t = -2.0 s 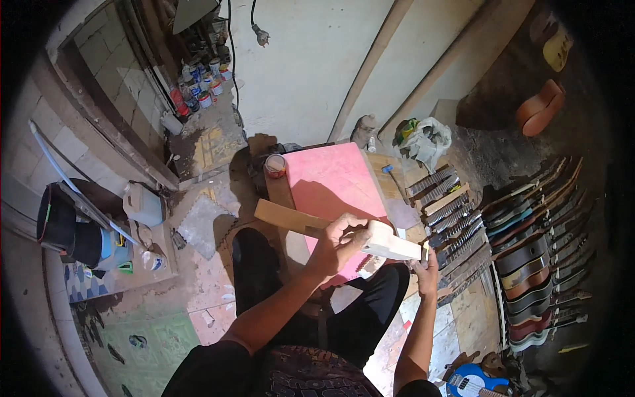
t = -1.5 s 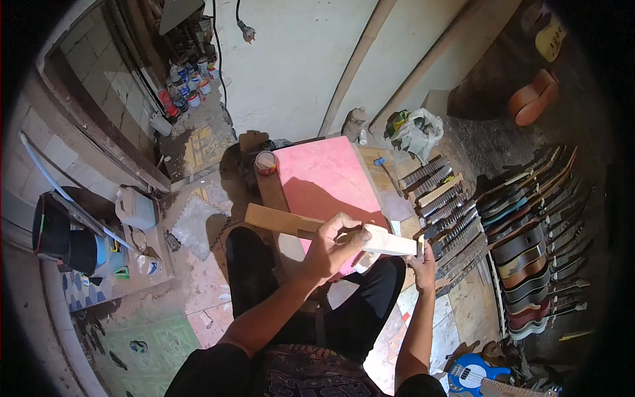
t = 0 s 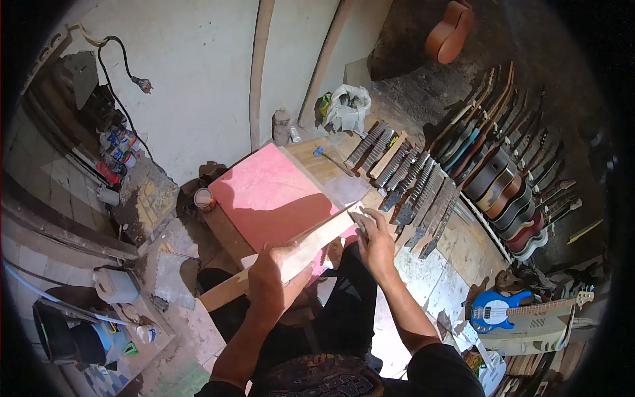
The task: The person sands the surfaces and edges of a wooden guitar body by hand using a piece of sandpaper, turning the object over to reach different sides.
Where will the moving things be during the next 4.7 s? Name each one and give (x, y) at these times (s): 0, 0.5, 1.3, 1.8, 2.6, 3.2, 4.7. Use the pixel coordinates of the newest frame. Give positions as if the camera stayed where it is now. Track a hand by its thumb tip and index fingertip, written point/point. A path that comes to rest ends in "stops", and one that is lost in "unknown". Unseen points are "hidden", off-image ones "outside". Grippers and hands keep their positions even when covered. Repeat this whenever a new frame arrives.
unfinished wooden guitar body: (293, 255) (302, 254) (300, 256) (299, 250) (298, 253) (296, 255) (281, 238)
piece of sandpaper: (359, 214) (330, 243) (364, 221) (349, 225) (336, 229) (346, 217) (351, 216)
left hand: (309, 265)/(290, 248) (318, 270)/(299, 253) (319, 279)/(304, 265) (316, 271)/(298, 256) (310, 270)/(293, 255) (306, 267)/(288, 254) (246, 248)/(226, 237)
right hand: (359, 235)/(359, 215) (349, 252)/(341, 236) (365, 234)/(361, 216) (354, 239)/(345, 221) (342, 240)/(331, 224) (345, 232)/(340, 213) (339, 217)/(336, 200)

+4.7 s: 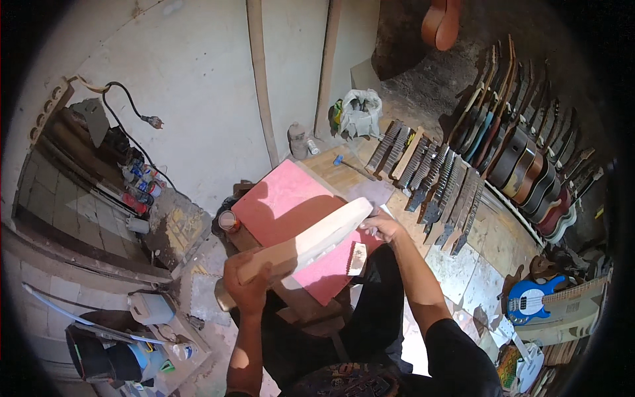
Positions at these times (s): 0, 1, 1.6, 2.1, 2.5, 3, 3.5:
unfinished wooden guitar body: (300, 252) (349, 225) (336, 221) (332, 224) (326, 232) (328, 230) (324, 239)
piece of sandpaper: (371, 222) (424, 178) (412, 174) (411, 172) (407, 172) (402, 171) (392, 182)
left hand: (267, 265)/(246, 257) (335, 262)/(305, 240) (322, 268)/(282, 245) (301, 261)/(275, 246) (289, 254)/(284, 246) (292, 254)/(287, 247) (293, 265)/(290, 251)
right hand: (359, 225)/(356, 208) (405, 206)/(409, 167) (392, 205)/(394, 164) (391, 203)/(392, 163) (387, 203)/(390, 162) (382, 204)/(384, 159) (373, 217)/(368, 169)

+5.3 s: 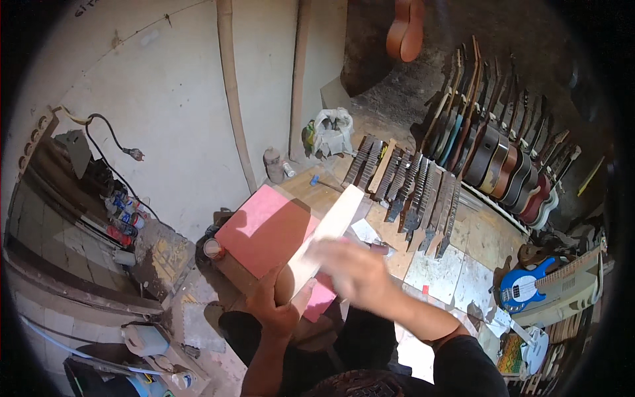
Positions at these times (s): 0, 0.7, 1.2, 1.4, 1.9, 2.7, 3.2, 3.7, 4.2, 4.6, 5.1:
unfinished wooden guitar body: (322, 238) (308, 254) (313, 252) (305, 261) (315, 255) (310, 257) (306, 250) (300, 250) (305, 250) (309, 256) (308, 242)
piece of sandpaper: (317, 250) (349, 205) (295, 286) (341, 206) (311, 275) (342, 200) (320, 229) (318, 223) (332, 209) (341, 195) (294, 264)
left hand: (310, 281)/(280, 263) (288, 301)/(268, 283) (303, 299)/(278, 274) (301, 305)/(274, 281) (311, 311)/(283, 283) (307, 293)/(282, 267) (298, 285)/(275, 259) (293, 288)/(267, 263) (297, 291)/(274, 265) (304, 294)/(278, 267) (294, 294)/(271, 268)
right hand: (338, 267)/(314, 251) (356, 224)/(339, 203) (321, 296)/(292, 289) (356, 229)/(337, 209) (326, 283)/(306, 272) (356, 230)/(336, 212) (346, 246)/(316, 231) (334, 246)/(314, 224) (343, 226)/(324, 210) (345, 221)/(330, 199) (323, 277)/(292, 270)

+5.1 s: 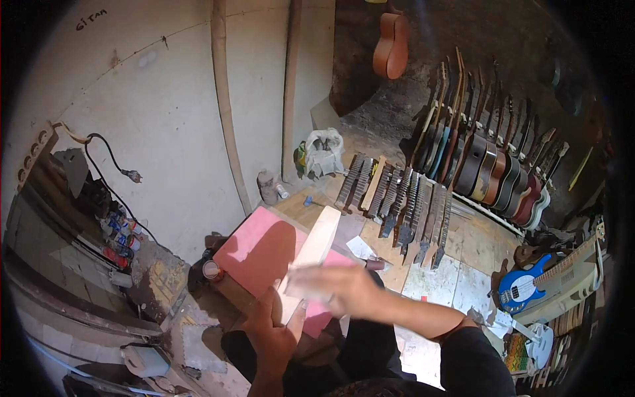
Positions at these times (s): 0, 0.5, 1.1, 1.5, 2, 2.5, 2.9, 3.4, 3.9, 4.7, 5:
unfinished wooden guitar body: (309, 258) (315, 271) (310, 273) (307, 261) (308, 254) (311, 259) (307, 261) (308, 263) (306, 258) (309, 261) (308, 263)
piece of sandpaper: (297, 280) (340, 215) (334, 217) (334, 217) (302, 269) (337, 218) (306, 264) (336, 215) (304, 270) (335, 211) (332, 224)
left hand: (297, 308)/(274, 285) (316, 303)/(291, 282) (307, 306)/(284, 284) (305, 296)/(281, 273) (304, 291)/(280, 268) (306, 296)/(284, 273) (306, 299)/(281, 278) stops
right hand: (324, 291)/(295, 285) (354, 229)/(333, 218) (349, 229)/(326, 217) (350, 234)/(326, 214) (327, 273)/(300, 264) (343, 239)/(323, 222) (327, 275)/(301, 265) (346, 229)/(330, 217) (323, 283)/(300, 273) (345, 236)/(325, 219) (343, 238)/(321, 223)

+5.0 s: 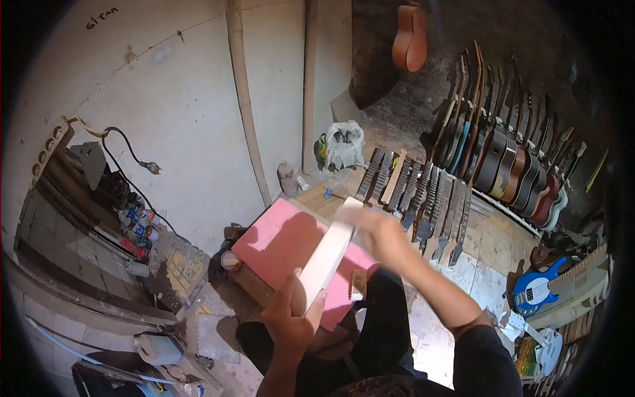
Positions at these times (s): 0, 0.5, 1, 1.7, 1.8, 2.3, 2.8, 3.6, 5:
unfinished wooden guitar body: (326, 256) (334, 265) (328, 250) (309, 250) (307, 251) (286, 241) (298, 238) (322, 240) (305, 264)
piece of sandpaper: (352, 216) (347, 233) (337, 236) (366, 199) (364, 203) (358, 222) (365, 216) (393, 214) (378, 231)
left hand: (320, 294)/(295, 272) (328, 297)/(305, 277) (320, 290)/(296, 271) (292, 274)/(270, 254) (283, 263)/(262, 243) (369, 243)/(346, 215) (273, 222)/(245, 212) (289, 255)/(265, 231) (330, 267)/(307, 258)
right hand: (363, 231)/(340, 215) (360, 246)/(336, 241) (352, 254)/(332, 241) (364, 219)/(354, 195) (356, 227)/(350, 196) (342, 239)/(348, 214) (345, 233)/(352, 211) (380, 233)/(376, 210) (375, 241)/(372, 229)

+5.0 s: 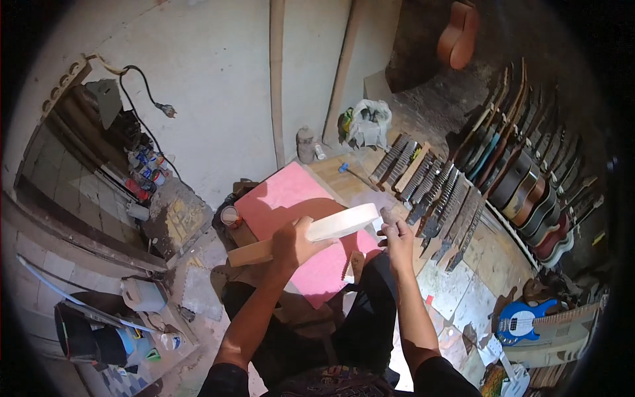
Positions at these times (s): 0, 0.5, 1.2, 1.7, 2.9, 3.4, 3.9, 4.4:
piece of sandpaper: (389, 217) (389, 225) (374, 234) (361, 243) (347, 272) (342, 277) (345, 275) (340, 276)
small wooden sanding block: (354, 266) (354, 266) (354, 266) (354, 266) (352, 294) (348, 297) (345, 300) (350, 298)
left hand: (332, 243)/(311, 228) (334, 239)/(317, 223) (331, 242)/(319, 210) (329, 248)/(317, 218) (329, 265)/(326, 262) (328, 274)/(323, 269) (323, 274)/(317, 270) (328, 274)/(323, 267)
right hand: (383, 227)/(384, 214) (390, 233)/(385, 229) (373, 243)/(370, 237) (360, 254)/(356, 249) (391, 272)/(345, 256) (369, 272)/(343, 261) (353, 285)/(338, 268) (366, 268)/(340, 263)

